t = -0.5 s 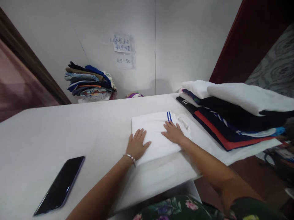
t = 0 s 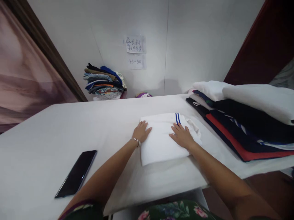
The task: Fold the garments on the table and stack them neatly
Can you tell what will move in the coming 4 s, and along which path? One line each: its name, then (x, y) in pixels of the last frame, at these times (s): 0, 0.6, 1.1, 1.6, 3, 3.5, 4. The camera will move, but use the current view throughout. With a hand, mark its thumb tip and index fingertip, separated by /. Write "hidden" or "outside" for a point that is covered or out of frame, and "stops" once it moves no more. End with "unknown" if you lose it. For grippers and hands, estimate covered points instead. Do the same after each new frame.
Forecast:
left hand: (151, 128)/(148, 124) (147, 118)/(143, 122) (153, 122)/(150, 118) (158, 133)/(156, 127) (148, 159)/(152, 152) (146, 156)/(146, 146) unknown
right hand: (171, 134)/(171, 128) (171, 135)/(171, 129) (171, 135)/(171, 128) (163, 122)/(164, 117) (192, 152)/(182, 142) (193, 146)/(188, 136) (188, 133)/(196, 123)

